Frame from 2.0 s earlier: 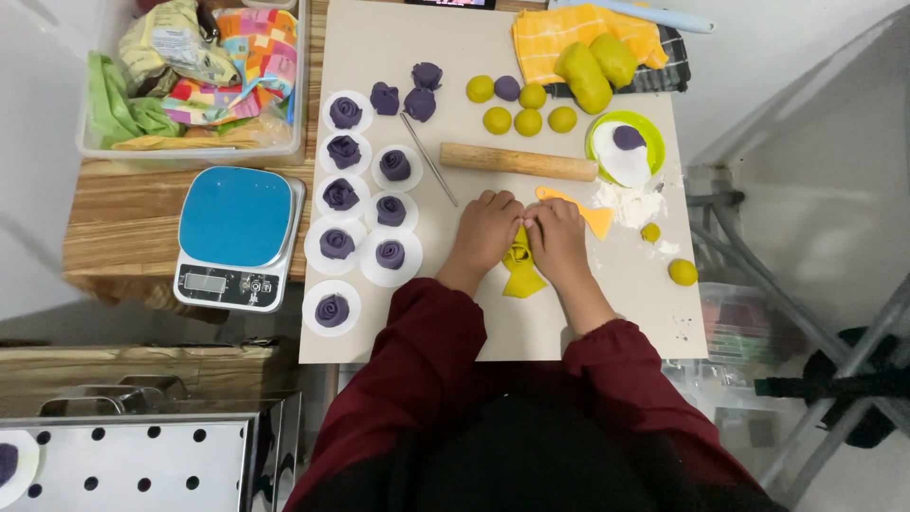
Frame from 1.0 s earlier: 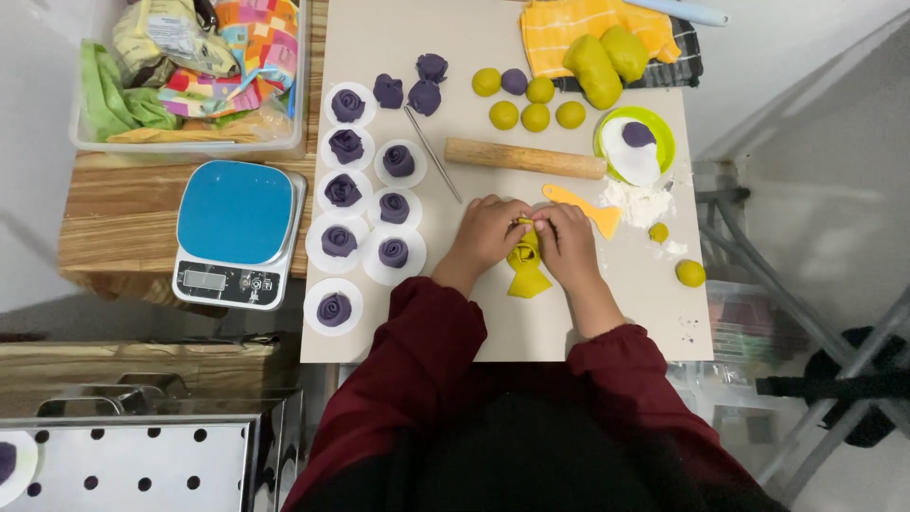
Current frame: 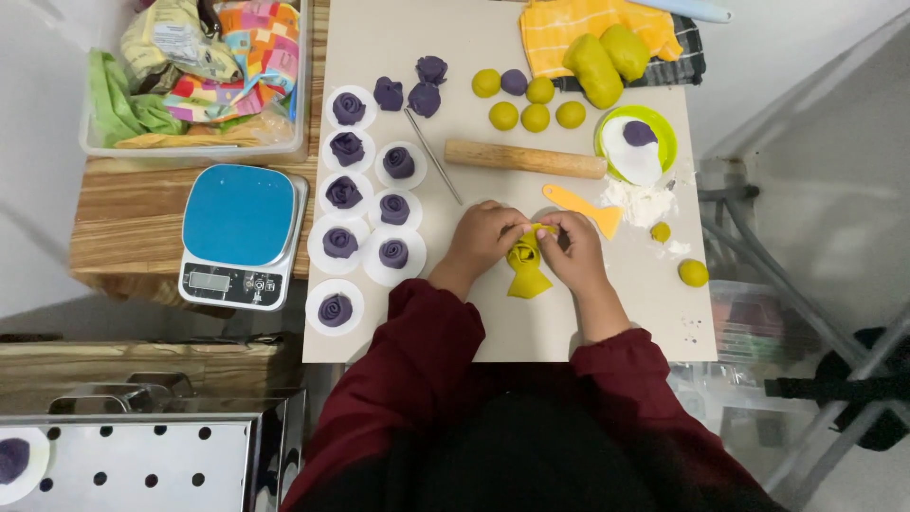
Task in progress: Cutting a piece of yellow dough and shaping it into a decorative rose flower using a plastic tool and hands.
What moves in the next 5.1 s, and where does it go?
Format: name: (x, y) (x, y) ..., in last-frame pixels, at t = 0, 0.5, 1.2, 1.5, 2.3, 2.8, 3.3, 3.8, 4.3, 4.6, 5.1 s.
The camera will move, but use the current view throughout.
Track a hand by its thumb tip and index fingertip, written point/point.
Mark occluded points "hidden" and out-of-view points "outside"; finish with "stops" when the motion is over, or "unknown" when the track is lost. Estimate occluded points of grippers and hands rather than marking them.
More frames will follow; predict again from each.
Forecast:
left hand: (526, 223)/(525, 230) (516, 224)/(517, 222) (516, 229)/(518, 225) (511, 232)/(515, 232) (503, 240)/(514, 236) (508, 248)/(508, 249) (508, 251)/(509, 251) (509, 254)/(509, 257) (507, 248)/(506, 255) (511, 251)/(509, 257) (507, 252)/(501, 267)
right hand: (536, 230)/(541, 224) (545, 234)/(544, 228) (539, 234)/(540, 228) (543, 230)/(539, 227) (541, 236)/(533, 236) (544, 236)/(538, 235) (539, 254)/(539, 240) (547, 256)/(541, 230) (550, 249)/(538, 232) stops

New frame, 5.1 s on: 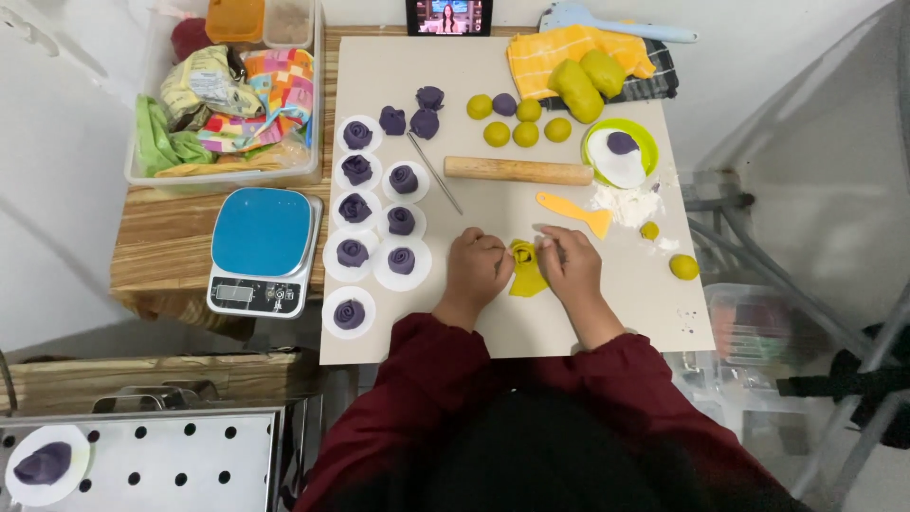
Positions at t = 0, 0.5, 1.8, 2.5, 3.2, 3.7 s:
orange plastic scraper: (577, 212) (577, 212) (545, 225) (592, 269) (571, 286) (569, 288)
left hand: (505, 250)/(502, 266) (513, 265)/(503, 270) (536, 304)/(536, 301) (532, 296)/(532, 294) (526, 297)/(533, 291) (522, 294)/(532, 285)
right hand: (546, 240)/(540, 232) (547, 243)/(539, 235) (554, 235)/(553, 217) (597, 267)/(614, 254) (572, 282)/(589, 273) (577, 283)/(598, 278)

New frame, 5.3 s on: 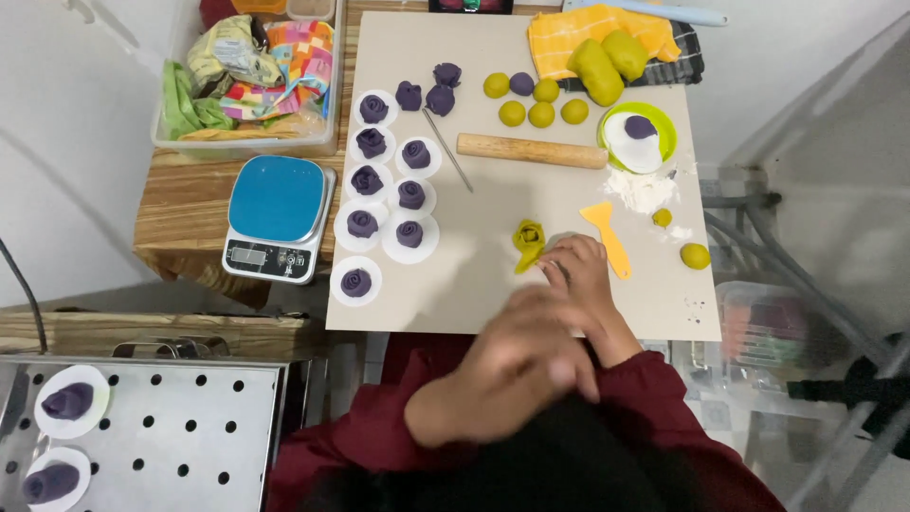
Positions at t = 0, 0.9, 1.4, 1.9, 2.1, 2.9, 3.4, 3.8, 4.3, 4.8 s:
right hand: (540, 266)/(543, 260) (535, 265)/(534, 262) (538, 260)/(542, 254) (537, 257)/(543, 252) (538, 257)/(544, 254) (544, 255)/(551, 245) (548, 250)/(551, 249) stops

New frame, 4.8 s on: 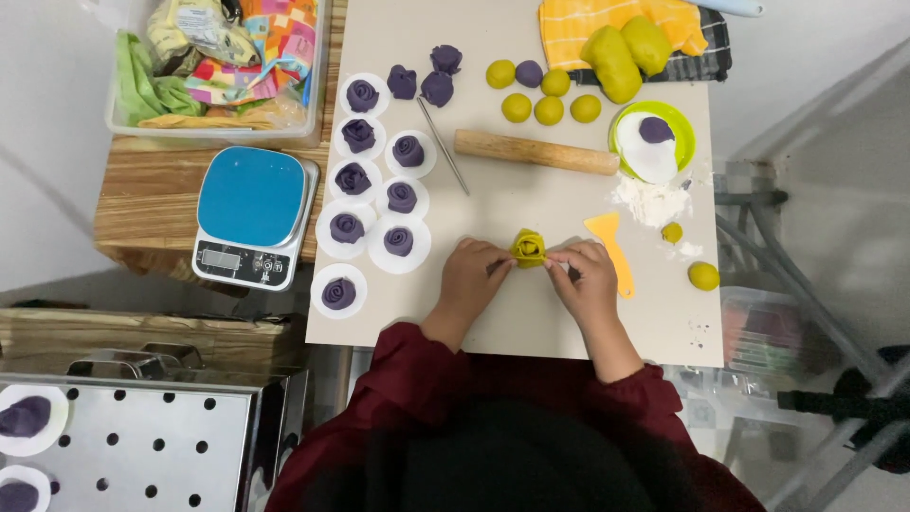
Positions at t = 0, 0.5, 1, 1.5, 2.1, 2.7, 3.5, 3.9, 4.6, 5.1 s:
left hand: (511, 259)/(511, 259) (516, 265)/(513, 266) (519, 267)/(513, 269) (517, 264)/(510, 275) (513, 263)/(506, 249) (520, 268)/(515, 243) (519, 267)/(512, 252) (524, 270)/(512, 241) (531, 278)/(521, 237) (529, 275)/(520, 240)

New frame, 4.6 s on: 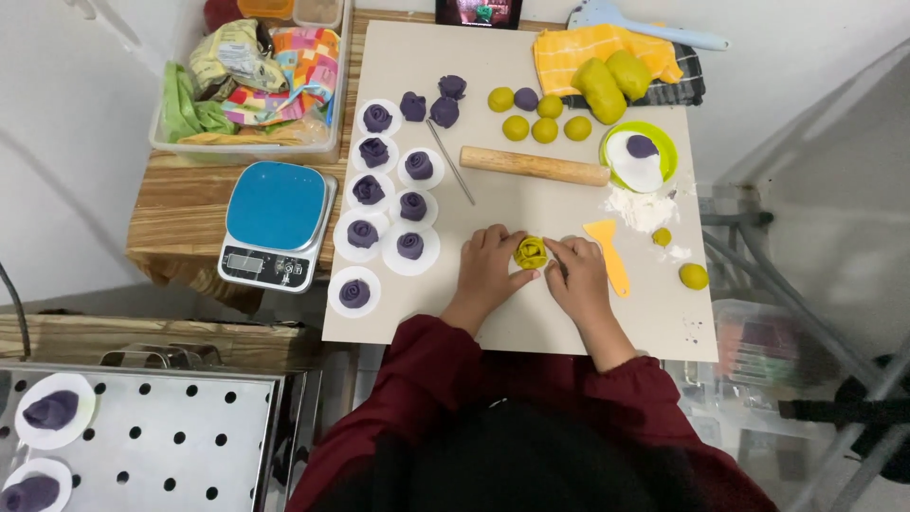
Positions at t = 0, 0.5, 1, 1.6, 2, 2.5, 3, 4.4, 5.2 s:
orange plastic scraper: (610, 253) (610, 253) (610, 253) (610, 253) (610, 253) (610, 253) (610, 253) (581, 269) (541, 263)
round white paper liner: hidden hidden hidden hidden (623, 153) (624, 155) (555, 220) stops
right hand: (553, 263)/(544, 245) (553, 263)/(545, 245) (556, 261)/(547, 241) (636, 183)/(636, 168) (648, 173)/(645, 168) (649, 172)/(654, 171) (554, 237)/(557, 235) (600, 269)/(588, 258) (559, 270)/(547, 262)

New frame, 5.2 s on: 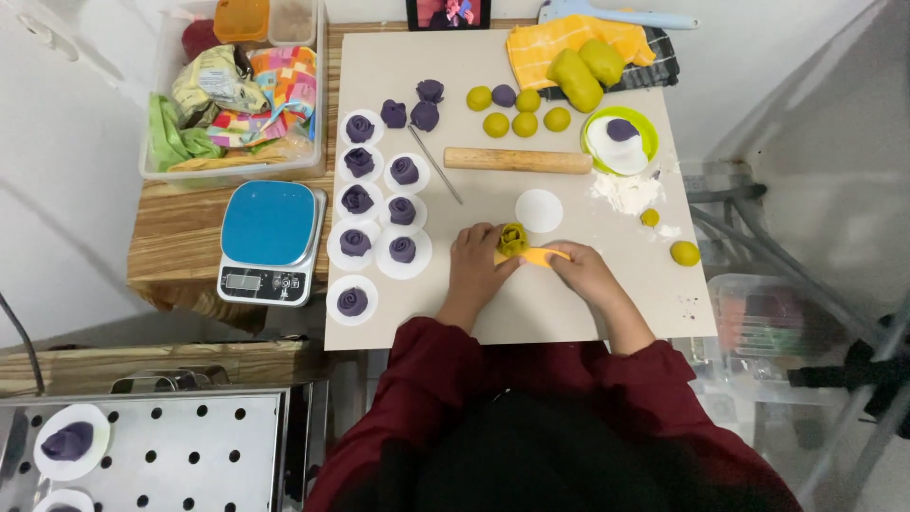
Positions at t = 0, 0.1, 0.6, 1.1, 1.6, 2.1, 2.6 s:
yellow dough rose: (512, 239) (512, 242) (514, 247) (503, 239) (505, 240) (514, 223) (514, 221)
orange plastic scraper: (533, 256) (533, 257) (536, 263) (582, 225) (580, 224) (562, 229) (564, 229)
left hand: (520, 259)/(504, 230) (521, 258)/(504, 231) (523, 266)/(511, 228) (517, 256)/(498, 223) (517, 256)/(499, 224) (523, 240)/(506, 212) (521, 236)/(506, 208)
right hand: (551, 261)/(539, 254) (549, 260)/(537, 254) (547, 263)/(538, 258) (597, 245)/(594, 236) (595, 242)/(592, 235) (581, 246)/(578, 238) (581, 245)/(577, 238)

